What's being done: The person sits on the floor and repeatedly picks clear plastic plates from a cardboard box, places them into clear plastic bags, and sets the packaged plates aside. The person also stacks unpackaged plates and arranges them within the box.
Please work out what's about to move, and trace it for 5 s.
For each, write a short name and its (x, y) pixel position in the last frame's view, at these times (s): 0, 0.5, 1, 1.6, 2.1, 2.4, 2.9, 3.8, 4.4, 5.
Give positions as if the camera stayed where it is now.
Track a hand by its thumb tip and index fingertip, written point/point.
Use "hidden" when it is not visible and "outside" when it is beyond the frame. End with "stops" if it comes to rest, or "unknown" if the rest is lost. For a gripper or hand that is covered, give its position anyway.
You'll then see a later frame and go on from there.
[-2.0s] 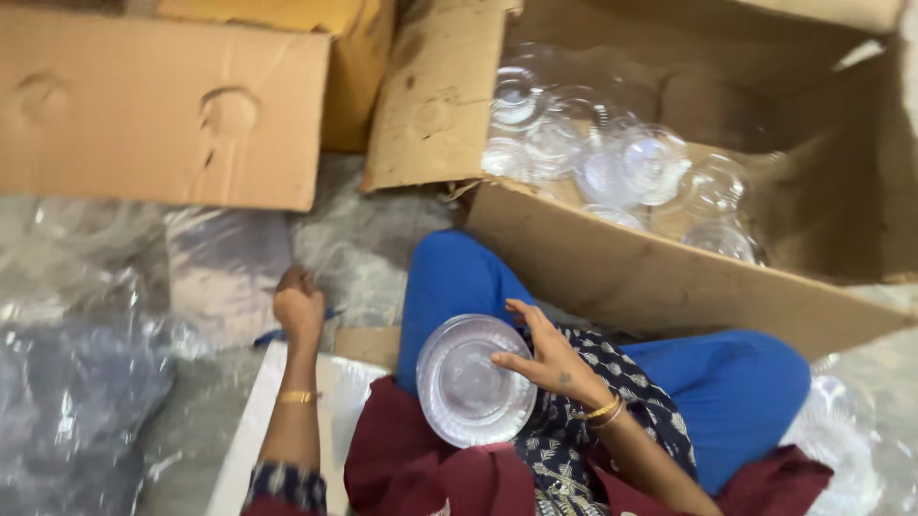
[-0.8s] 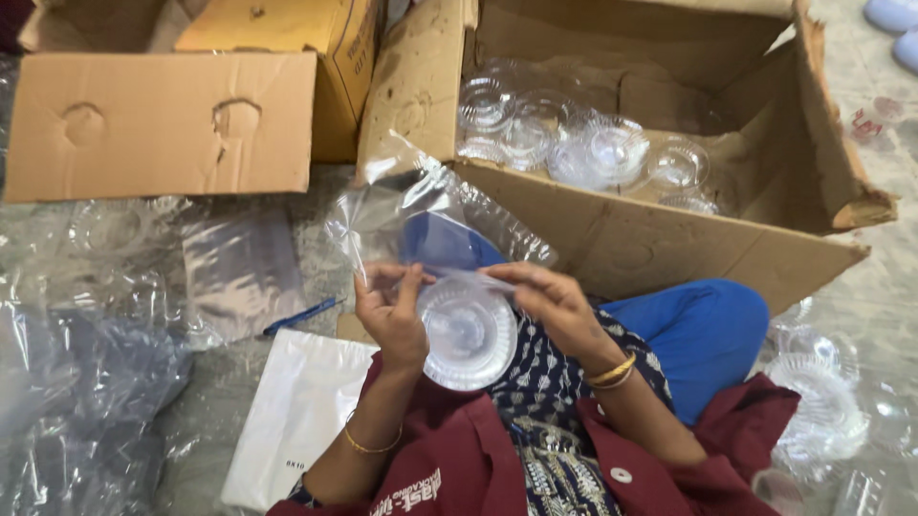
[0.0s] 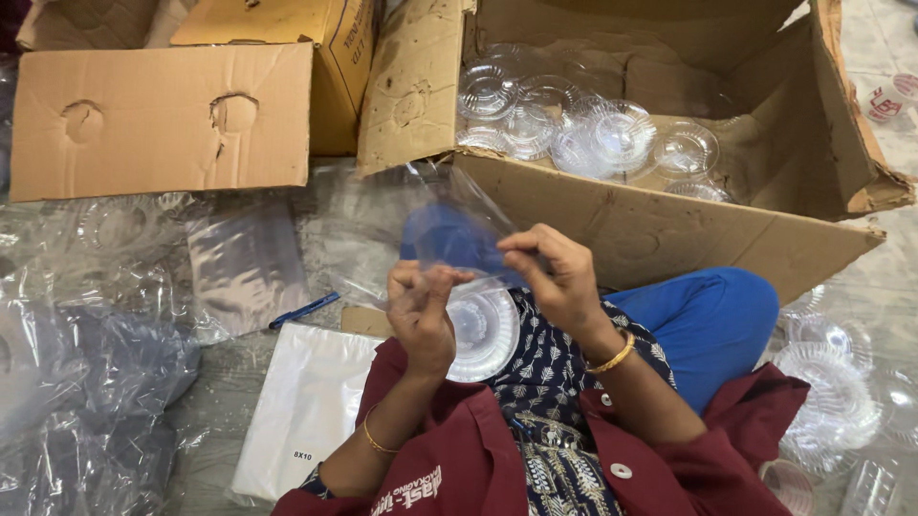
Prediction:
clear plastic bag: (423, 229) (504, 284) (510, 342) (495, 236) (521, 232) (481, 224) (539, 301) (551, 200) (476, 139) (439, 140)
left hand: (445, 273)/(429, 271) (502, 287)/(490, 280) (475, 288)/(487, 282) (565, 314)/(568, 272) (526, 283)/(516, 271) (546, 287)/(532, 266) (511, 334)/(526, 305) (517, 294)/(509, 290) (520, 107)/(495, 56) (378, 73)/(417, 44)
right hand: (508, 255)/(505, 243) (540, 278)/(535, 278) (544, 301)/(544, 291) (581, 282)/(584, 279) (613, 253)/(633, 212) (548, 380)/(537, 268) (605, 317)/(578, 310) (616, 209)/(595, 180) (483, 266)/(458, 247) (511, 266)/(486, 237)

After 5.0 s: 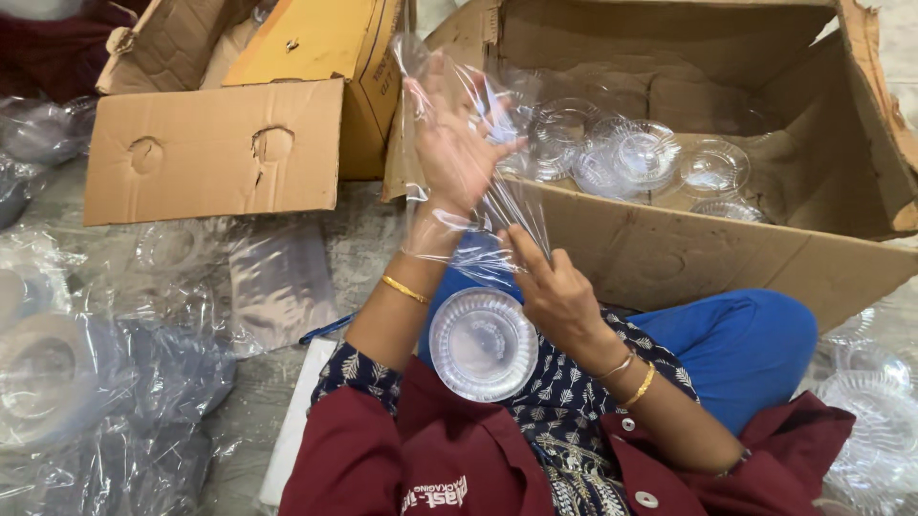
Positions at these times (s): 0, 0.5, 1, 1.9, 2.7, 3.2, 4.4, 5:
clear plastic bag: (466, 158) (479, 172) (543, 209) (537, 218) (510, 217) (539, 242) (431, 228) (440, 232)
stack of clear plastic plates: (483, 344) (483, 344) (483, 344) (446, 340) (405, 295) (465, 313) (455, 322) (455, 326)
left hand: (410, 98)/(445, 69) (452, 108)/(479, 91) (454, 308)/(428, 262) (417, 356)/(430, 331) (403, 331)/(329, 311) (442, 337)/(434, 305) (444, 334)/(422, 291) (439, 339)/(409, 306)
right hand: (537, 276)/(512, 249) (532, 271)/(502, 236) (581, 257)/(578, 186) (534, 285)/(513, 242) (507, 293)/(471, 199) (509, 320)/(480, 252) (511, 277)/(511, 270) (506, 311)/(502, 304)

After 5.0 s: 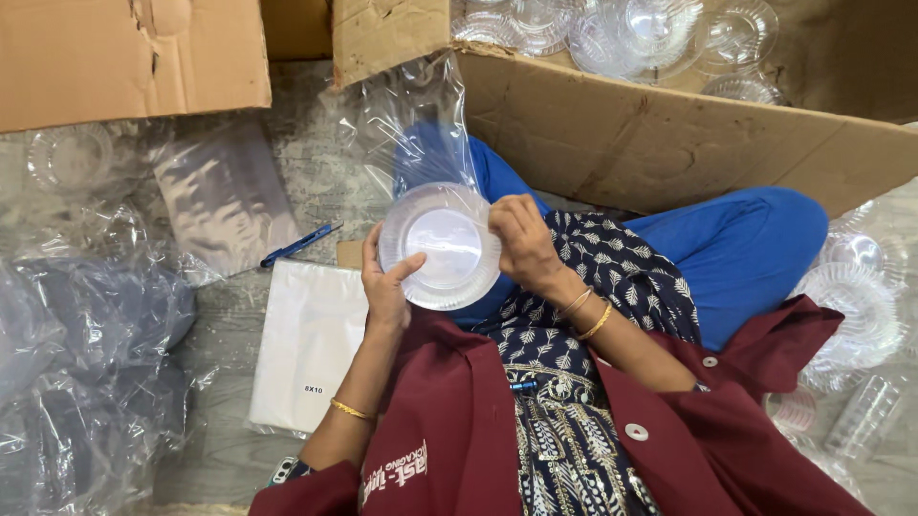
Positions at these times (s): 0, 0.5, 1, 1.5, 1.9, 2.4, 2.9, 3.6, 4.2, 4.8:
clear plastic bag: (416, 136) (465, 133) (430, 149) (492, 174) (505, 183) (544, 175) (463, 161) (495, 166) (479, 250) (519, 216)
stack of clear plastic plates: (440, 247) (422, 229) (417, 192) (456, 211) (465, 215) (506, 201) (452, 185) (478, 182) (466, 263) (517, 224)
left hand: (422, 259)/(386, 222) (409, 252)/(373, 237) (406, 222)/(355, 218) (455, 229)/(406, 205) (469, 228)/(429, 201) (494, 231)/(486, 190) (434, 208)/(380, 185) (406, 175)/(408, 195) (443, 198)/(425, 241) (126, 178)/(141, 171)
right hand: (497, 227)/(493, 222) (492, 253)/(481, 249) (464, 262)/(461, 261) (479, 191)/(471, 156) (506, 177)/(502, 148) (495, 218)/(481, 199) (472, 243)/(504, 216) (522, 196)/(514, 201) (586, 331)/(570, 167) (622, 116)/(602, 143)

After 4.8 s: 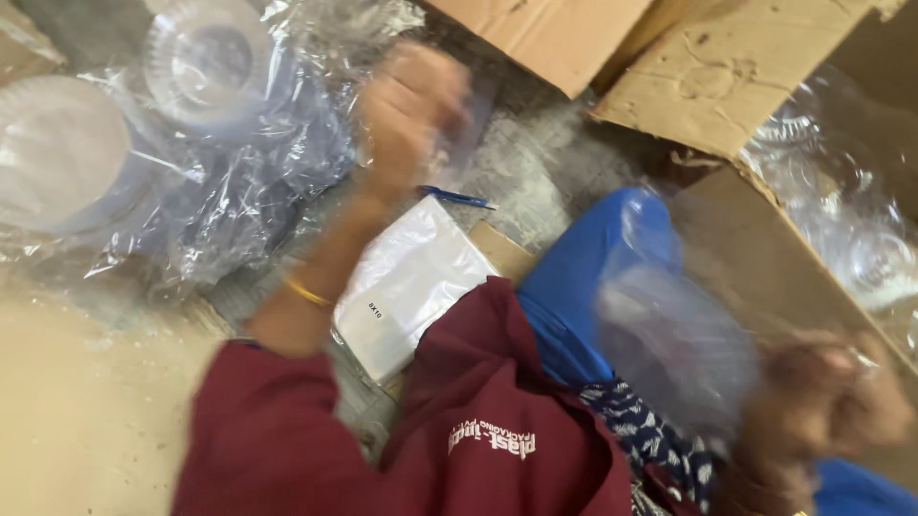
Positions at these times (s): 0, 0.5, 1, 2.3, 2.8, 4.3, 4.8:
clear plastic bag: (677, 344) (737, 296) (812, 235) (590, 170) (628, 119) outside outside
stack of clear plastic plates: (677, 351) (736, 304) (808, 246) (589, 173) (625, 127) outside outside
bagged pack of clear plates: (209, 60) (209, 60) (213, 55) (550, 128) (571, 87) outside outside
left hand: (442, 85)/(451, 86) outside outside outside (564, 169)/(567, 76) outside outside

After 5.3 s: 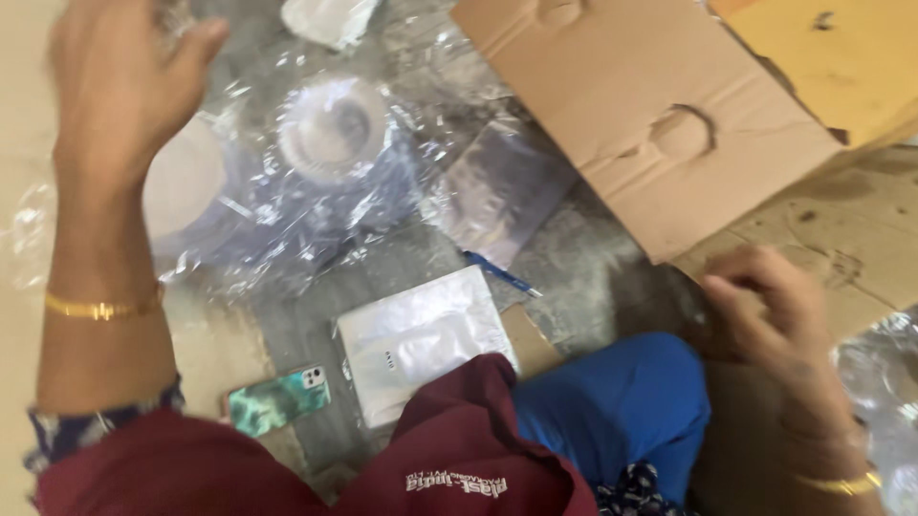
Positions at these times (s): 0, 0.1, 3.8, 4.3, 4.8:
left hand: (224, 60)/outside (118, 121)/(13, 79) outside (185, 154)/(127, 155) (225, 158)/(205, 144)
right hand: (711, 287)/(712, 287) (642, 278)/(643, 273) (775, 349)/(790, 352) (789, 350)/(800, 352) (792, 347)/(807, 354)

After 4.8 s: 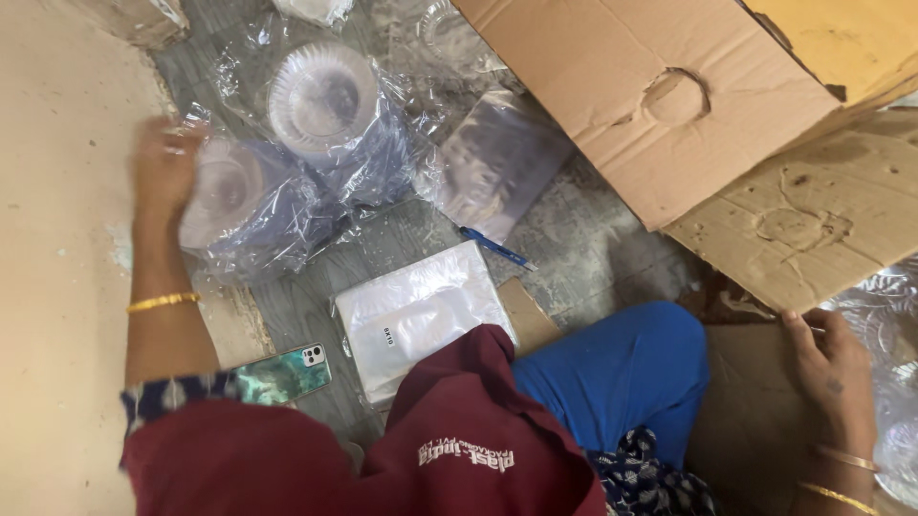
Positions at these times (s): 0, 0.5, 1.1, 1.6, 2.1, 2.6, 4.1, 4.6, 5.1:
bagged pack of clear plates: (222, 193) (206, 193) (202, 190) (512, 323) (618, 280) (690, 227) hidden hidden hidden
left hand: (211, 138)/(190, 125) (252, 210)/(261, 199) (114, 156)/(126, 150) (502, 321)/(521, 293) (238, 40)/(151, 26) outside unknown
right hand: (791, 314)/(807, 322) (790, 316)/(807, 325) (792, 320)/(811, 329) (510, 343)/(524, 268) (668, 279)/(680, 295) (745, 158)/(747, 184) (785, 237)/(791, 218) (778, 282)/(776, 263) (745, 289)/(739, 266)

